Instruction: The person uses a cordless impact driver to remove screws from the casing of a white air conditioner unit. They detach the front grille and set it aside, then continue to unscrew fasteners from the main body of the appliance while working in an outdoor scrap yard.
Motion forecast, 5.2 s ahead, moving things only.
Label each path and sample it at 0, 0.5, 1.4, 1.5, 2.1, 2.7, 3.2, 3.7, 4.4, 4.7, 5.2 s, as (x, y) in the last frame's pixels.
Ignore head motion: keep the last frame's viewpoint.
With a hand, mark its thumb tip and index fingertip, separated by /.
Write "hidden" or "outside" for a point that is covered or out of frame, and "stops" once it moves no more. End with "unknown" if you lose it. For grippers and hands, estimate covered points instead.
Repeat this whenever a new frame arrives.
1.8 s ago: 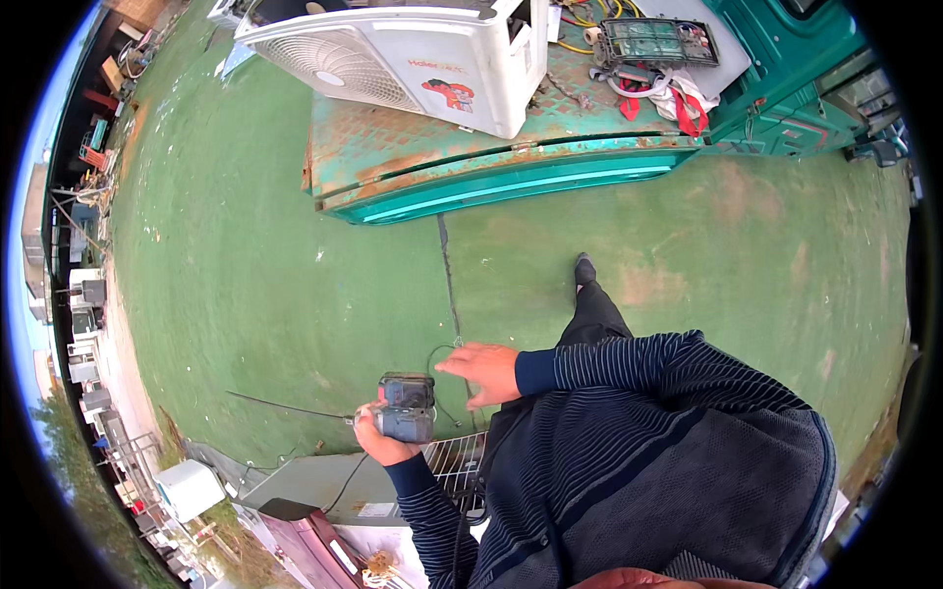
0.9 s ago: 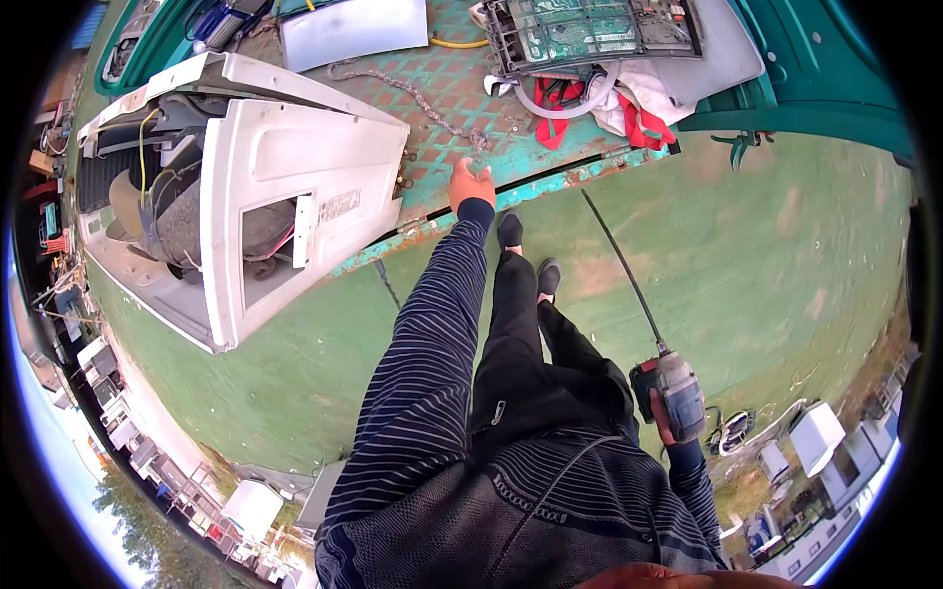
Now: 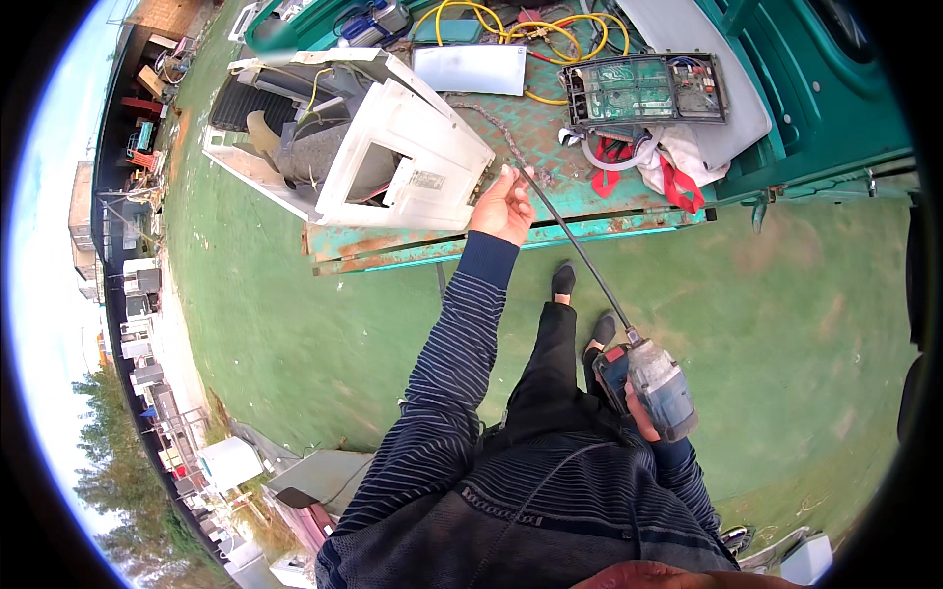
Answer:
cordless impact driver with long bit: (657, 387) (656, 402) (645, 361) (645, 354) (667, 305) (646, 314) (638, 326) (633, 312) (624, 282) (620, 287) (630, 291)
white air conditioner side panel: (404, 166) (404, 166) (404, 166) (404, 166) (404, 166) (404, 166) (404, 166) (416, 153) (417, 146) (417, 149) (402, 171)
left hand: (505, 169)/(514, 175) (461, 151)/(472, 153) (423, 127)/(435, 124) (424, 121)/(436, 117) (421, 109)/(431, 104) (428, 99)/(442, 95) (393, 115)/(402, 109) (391, 110)/(380, 96) (381, 102)/(372, 58) (377, 107)/(372, 65) (348, 173)/(327, 154)
right hand: (619, 393)/(633, 368) (622, 401)/(625, 380) (602, 372)/(611, 341) (601, 362)/(611, 333) (632, 321)/(631, 296) (612, 320)/(616, 290) (603, 329)/(607, 298) (597, 319)/(605, 289) (608, 277)/(601, 258) (600, 282)/(593, 260) (618, 279)/(607, 265)

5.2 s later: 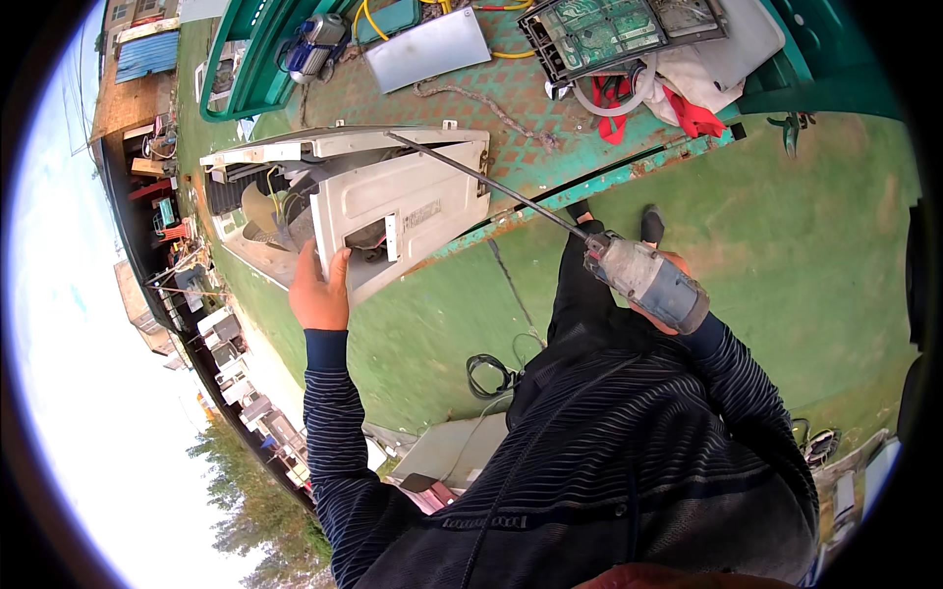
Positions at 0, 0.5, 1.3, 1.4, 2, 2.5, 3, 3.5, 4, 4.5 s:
cordless impact driver with long bit: (650, 281) (667, 275) (671, 290) (669, 288) (645, 275) (641, 276) (631, 273) (648, 250) (684, 229) (678, 251)
white air conditioner side panel: (395, 209) (397, 227) (375, 214) (374, 209) (381, 196) (390, 192) (391, 193) (391, 190) (397, 204) (395, 206)
left hand: (342, 251)/(317, 241) (355, 288)/(335, 280) (324, 264)/(309, 261) (322, 260)/(307, 256) (327, 240)/(315, 244) (340, 242)/(328, 241) (341, 244)/(330, 246) (350, 249)/(335, 252) (367, 264)/(350, 267) (359, 276)/(344, 276)
right hand: (635, 272)/(621, 256) (640, 289)/(643, 251) (637, 300)/(642, 265) (630, 305)/(635, 265) (610, 295)/(612, 254) (621, 278)/(610, 252) (616, 273)/(603, 242) (618, 267)/(617, 245) (647, 255)/(651, 233) (633, 272)/(639, 250)

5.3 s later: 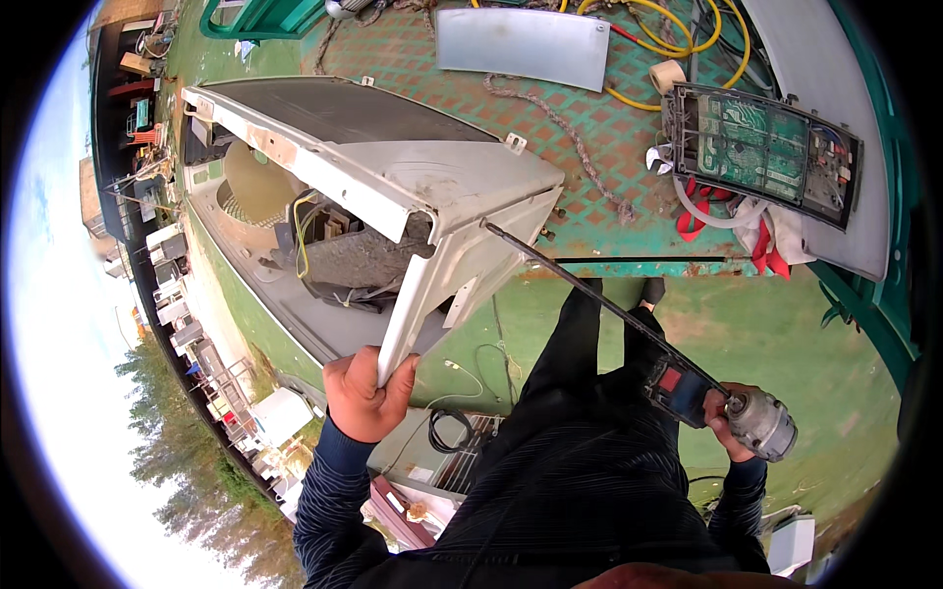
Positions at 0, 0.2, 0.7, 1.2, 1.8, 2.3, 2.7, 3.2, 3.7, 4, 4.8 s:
cordless impact driver with long bit: (751, 418) (741, 395) (729, 384) (737, 418) (717, 463) (724, 453) (705, 418) (696, 405) (688, 394) (673, 365) (655, 341)
white air conditioner side panel: (469, 268) (465, 256) (461, 248) stops
left hand: (412, 360)/(392, 364) (404, 346)/(385, 341) (402, 336)/(384, 325) (519, 370)/(510, 370) (660, 203)/(651, 195) (650, 199)/(645, 200) (620, 226)/(626, 228) (587, 221)/(600, 223) (562, 216)/(575, 220) (546, 196)/(564, 199) (531, 184)/(549, 184)
right hand: (701, 421)/(714, 410) (696, 399)/(707, 389) (687, 394)/(701, 359) (707, 416)/(725, 396) (694, 449)/(699, 441) (699, 442)/(706, 433) (681, 421)/(689, 406) (673, 413)/(686, 390) (668, 403)/(677, 383) (653, 378)/(648, 364) (634, 352)/(628, 341)

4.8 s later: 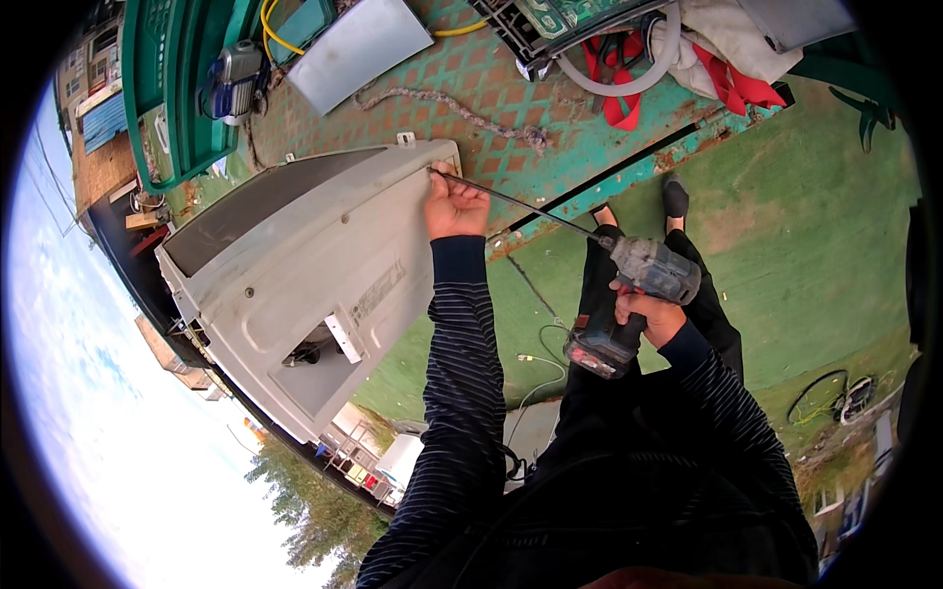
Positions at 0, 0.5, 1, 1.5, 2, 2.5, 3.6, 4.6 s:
cordless impact driver with long bit: (650, 274) (630, 283) (655, 264) (658, 165) (653, 134) (650, 162) (780, 340) (783, 353)
left hand: (430, 173)/(442, 164) (431, 177)/(445, 168) (435, 284)/(439, 280) (435, 259)/(452, 257) (358, 204)/(332, 178) (358, 201)/(342, 181) (563, 188)/(561, 188) (560, 138)/(560, 141)
right hand: (626, 299)/(616, 287) (603, 304)/(598, 292) (627, 285)/(622, 273) (645, 204)/(635, 196) (647, 176)/(655, 185) (640, 195)/(638, 186) (753, 352)/(758, 336) (749, 353)/(753, 341)

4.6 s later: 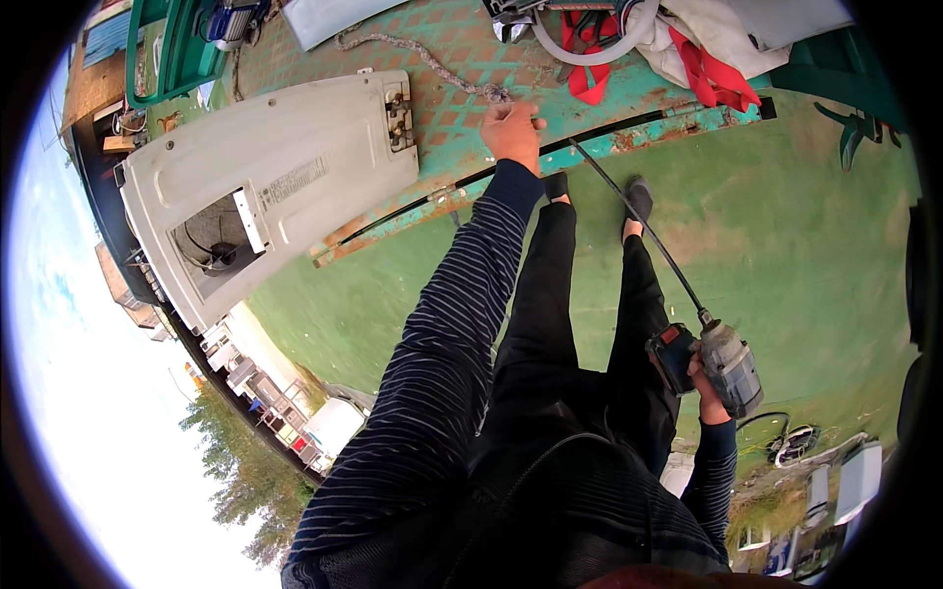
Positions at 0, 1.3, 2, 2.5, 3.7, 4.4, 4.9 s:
cordless impact driver with long bit: (725, 368) (668, 295) (580, 258) (578, 260) (683, 282) (743, 353) (731, 364)
left hand: (520, 103)/(520, 106) (455, 161)/(462, 161) (401, 168)/(412, 164) (405, 169)/(412, 163) (457, 182)/(463, 180) (555, 65)/(550, 66) (552, 64)/(544, 67)
right hand: (688, 362)/(693, 350) (644, 315)/(641, 301) (556, 277)/(551, 268) (553, 278)/(549, 269) (659, 300)/(663, 270) (706, 360)/(711, 341) (696, 368)/(704, 345)

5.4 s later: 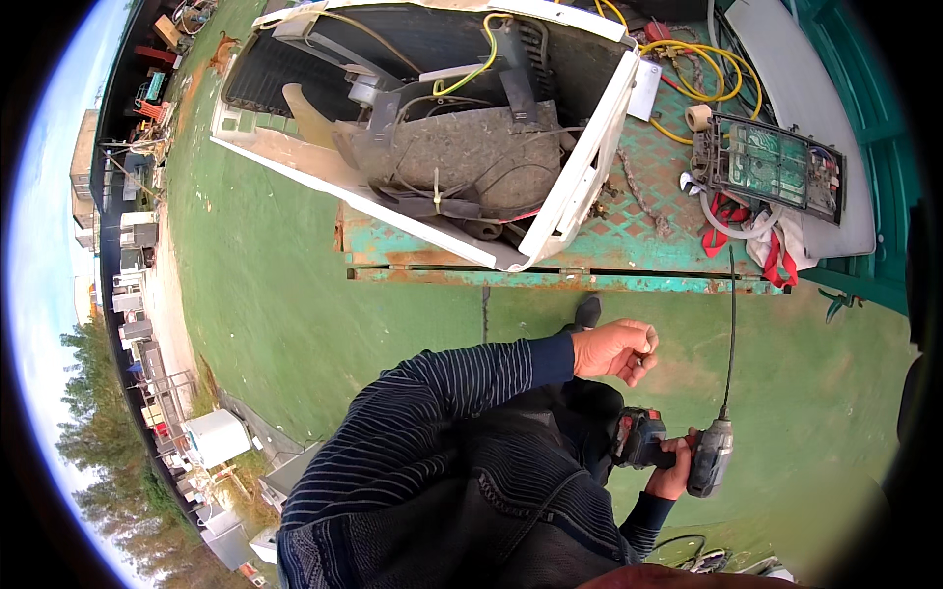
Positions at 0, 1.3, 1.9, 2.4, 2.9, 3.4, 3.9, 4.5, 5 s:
cordless impact driver with long bit: (704, 455) (267, 436) (214, 365) (204, 302) (188, 249) (194, 175) (196, 123) (229, 67) (256, 29)
left hand: (649, 347)/(650, 350) (279, 284)/(290, 291) (213, 269)/(215, 275) (216, 151)/(215, 158) (213, 120)/(209, 126) (205, 94)/(204, 102) (227, 50)/(236, 63) (251, 92)/(252, 93) (268, 57)/(271, 63)
right hand: (682, 442)/(692, 427) (267, 409)/(280, 407) (213, 344)/(223, 349) (206, 281)/(215, 283) (193, 230)/(200, 234) (202, 159)/(205, 165) (207, 110)/(208, 114) (241, 54)/(242, 63) (269, 18)/(268, 28)

